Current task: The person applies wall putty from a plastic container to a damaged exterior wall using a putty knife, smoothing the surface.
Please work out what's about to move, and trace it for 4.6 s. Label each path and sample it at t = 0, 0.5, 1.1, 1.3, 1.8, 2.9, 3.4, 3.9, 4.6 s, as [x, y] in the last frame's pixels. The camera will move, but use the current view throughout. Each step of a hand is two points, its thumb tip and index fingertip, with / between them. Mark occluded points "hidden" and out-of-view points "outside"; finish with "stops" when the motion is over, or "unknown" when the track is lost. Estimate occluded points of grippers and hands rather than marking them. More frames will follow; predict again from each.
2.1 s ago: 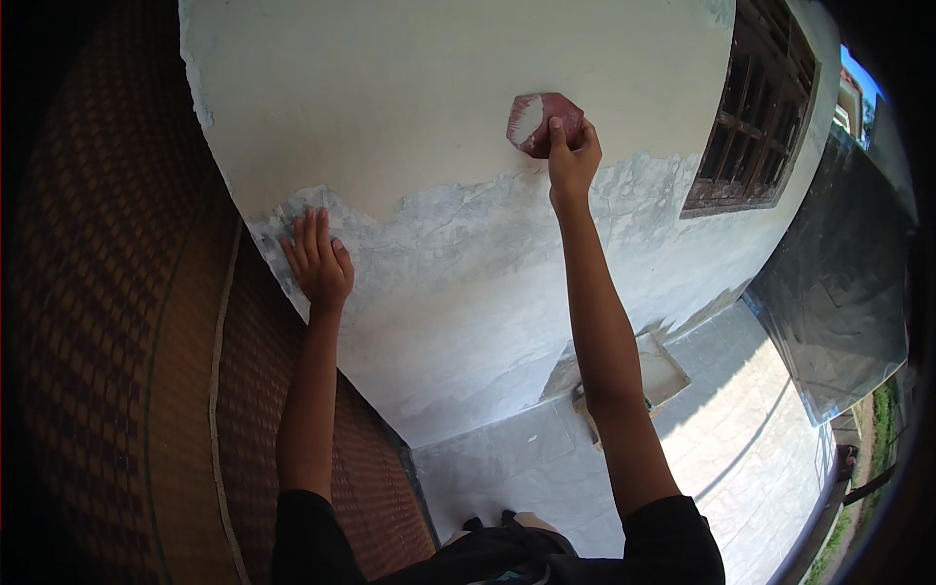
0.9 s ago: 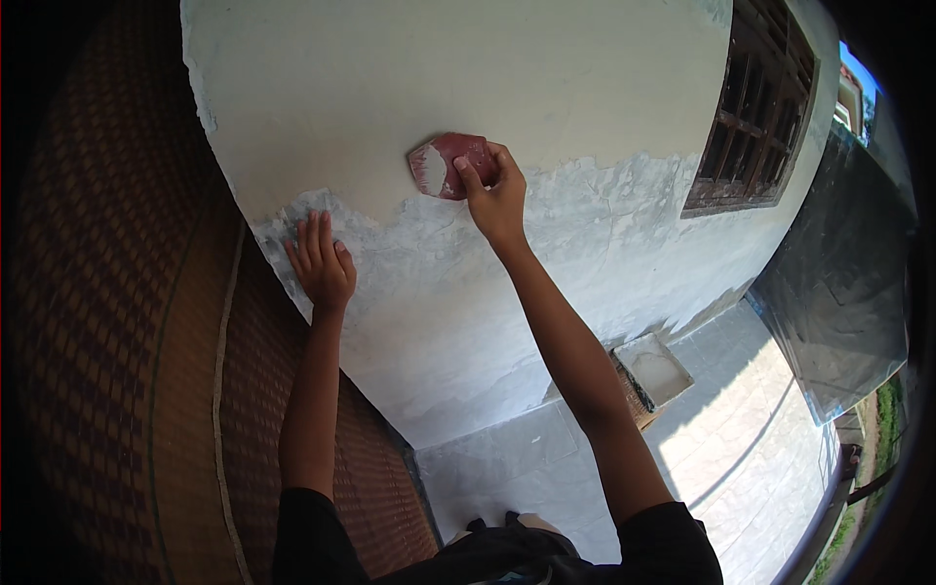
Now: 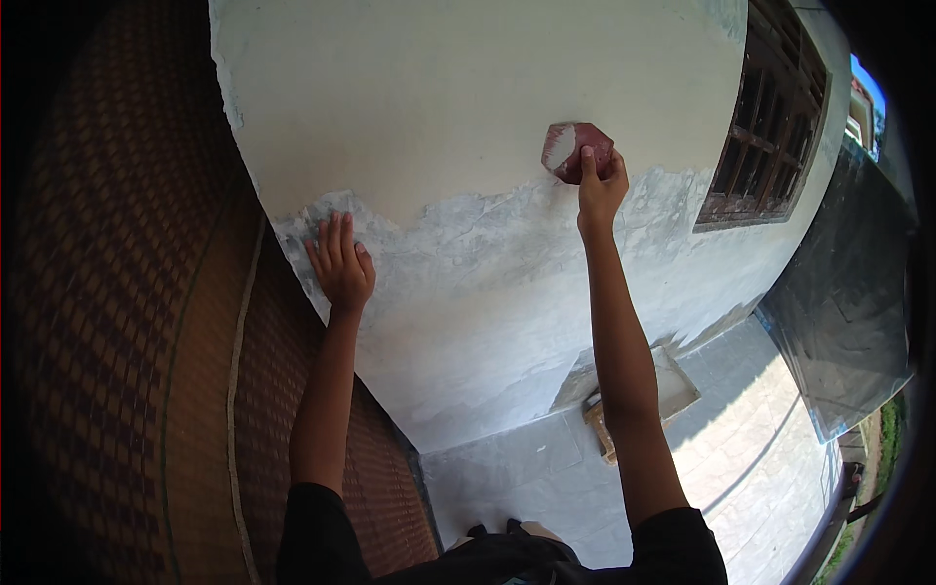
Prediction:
red plastic putty scraper: [578, 152] [401, 188] [417, 182] [462, 176] [423, 188] [399, 192] [428, 183] [402, 191] [456, 183]
right hand: [580, 148]/[588, 144] [414, 181]/[428, 166] [420, 183]/[438, 169] [467, 171]/[485, 164] [432, 184]/[448, 173] [413, 187]/[426, 171] [431, 181]/[447, 169] [417, 187]/[432, 172] [457, 179]/[473, 168]

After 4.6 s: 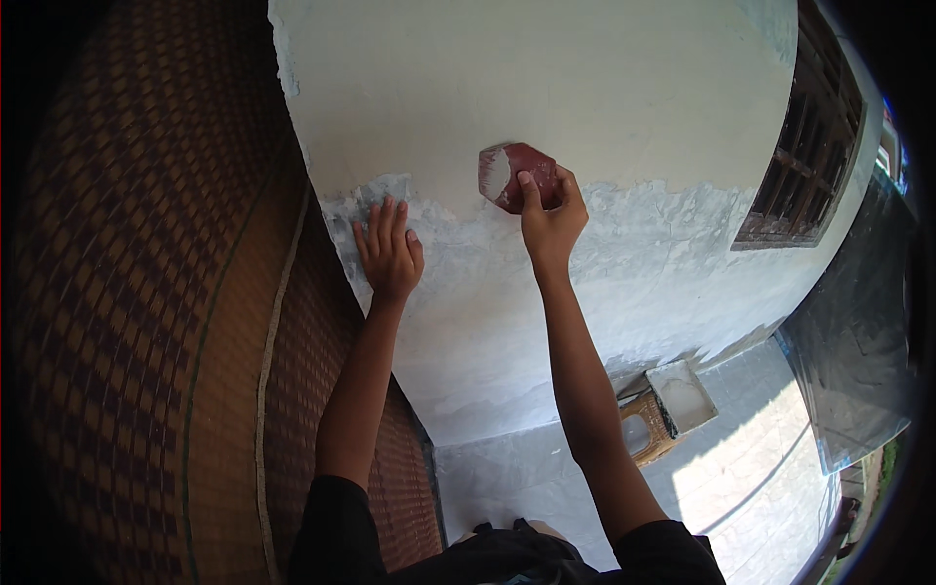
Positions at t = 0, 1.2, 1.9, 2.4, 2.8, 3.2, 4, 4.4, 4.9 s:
red plastic putty scraper: [518, 177] [466, 173] [505, 165] [507, 175] [573, 179] [495, 171] [579, 166] [446, 186] [494, 190]
right hand: [520, 174]/[536, 164] [478, 170]/[493, 156] [505, 163]/[520, 151] [514, 175]/[528, 166] [581, 178]/[594, 171] [514, 167]/[530, 157] [585, 164]/[598, 156] [453, 184]/[468, 169] [510, 185]/[524, 176]

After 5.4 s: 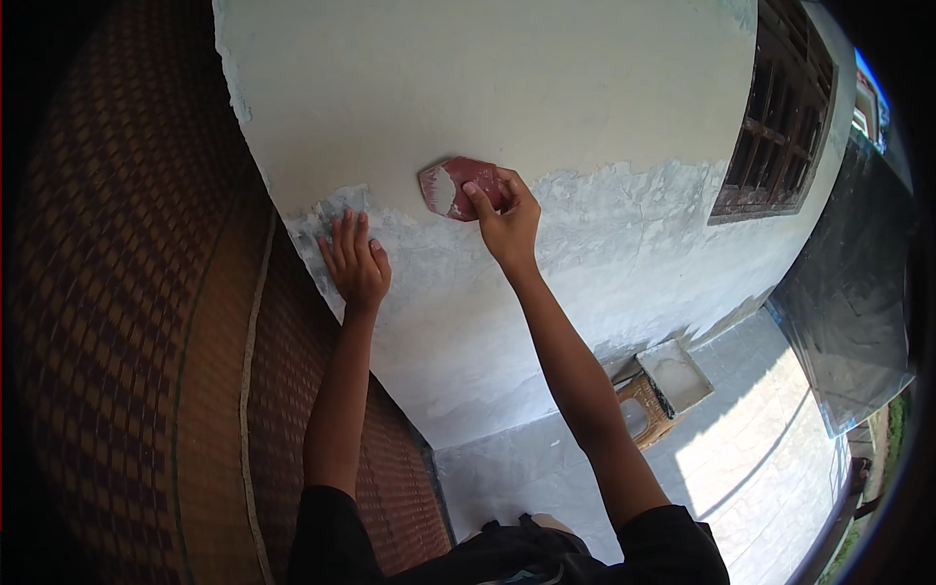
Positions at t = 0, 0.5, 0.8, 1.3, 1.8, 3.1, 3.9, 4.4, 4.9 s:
red plastic putty scraper: [459, 189] [580, 177] [533, 171] [542, 172] [585, 163] [720, 358] [667, 388] stops
right hand: [476, 185]/[489, 172] [589, 175]/[598, 168] [544, 169]/[555, 157] [557, 169]/[566, 159] [591, 160]/[601, 155] [727, 356]/[728, 356] [669, 388]/[673, 383] stops

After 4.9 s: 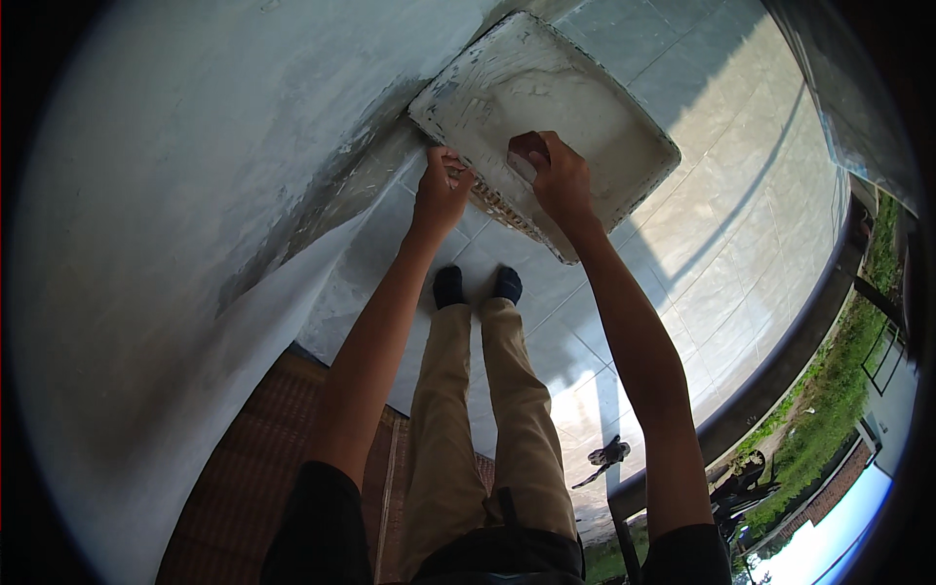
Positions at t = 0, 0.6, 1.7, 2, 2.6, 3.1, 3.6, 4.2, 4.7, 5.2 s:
red plastic putty scraper: [529, 154] [524, 165] [524, 173] [521, 170] [519, 167] [522, 174] [529, 169] [513, 163] [529, 173] [547, 168]
right hand: [534, 156]/[538, 141] [528, 163]/[535, 147] [527, 172]/[531, 153] [527, 163]/[532, 143] [522, 167]/[526, 148] [527, 165]/[533, 145] [535, 157]/[539, 145] [518, 159]/[520, 139] [534, 164]/[533, 148] [559, 160]/[554, 147]

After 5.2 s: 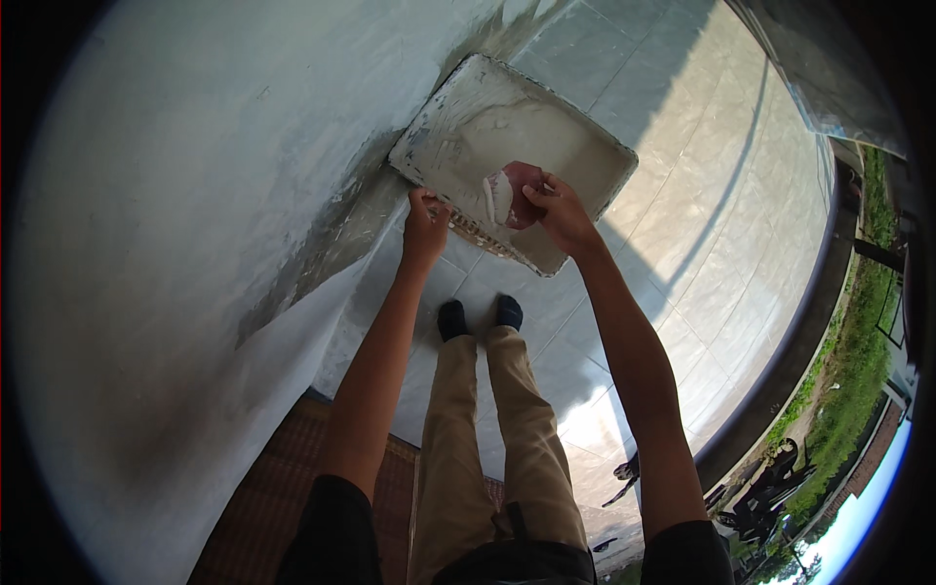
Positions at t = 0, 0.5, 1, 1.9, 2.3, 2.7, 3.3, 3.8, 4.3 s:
red plastic putty scraper: [516, 195] [519, 190] [538, 155] hidden hidden hidden hidden hidden hidden
left hand: [449, 207]/[431, 192] [424, 188]/[423, 182] [266, 154]/[294, 136] unknown
right hand: [526, 185]/[521, 174] [532, 195]/[533, 178] [573, 185]/[562, 136] unknown

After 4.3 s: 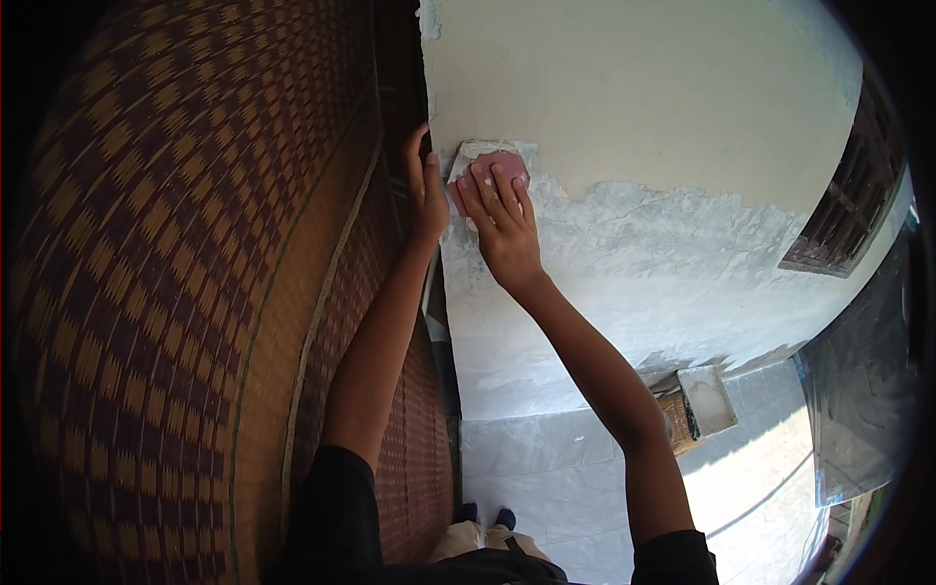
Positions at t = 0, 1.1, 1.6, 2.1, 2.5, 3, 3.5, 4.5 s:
red plastic putty scraper: [487, 175] [489, 182] [493, 202] [480, 212] [525, 176] [521, 163] [570, 173] [564, 169]
right hand: [491, 215]/[467, 184] [479, 210]/[462, 182] [485, 231]/[467, 204] [495, 229]/[480, 207] [532, 179]/[539, 172] [528, 163]/[538, 160] [577, 172]/[580, 170] [567, 170]/[573, 168]

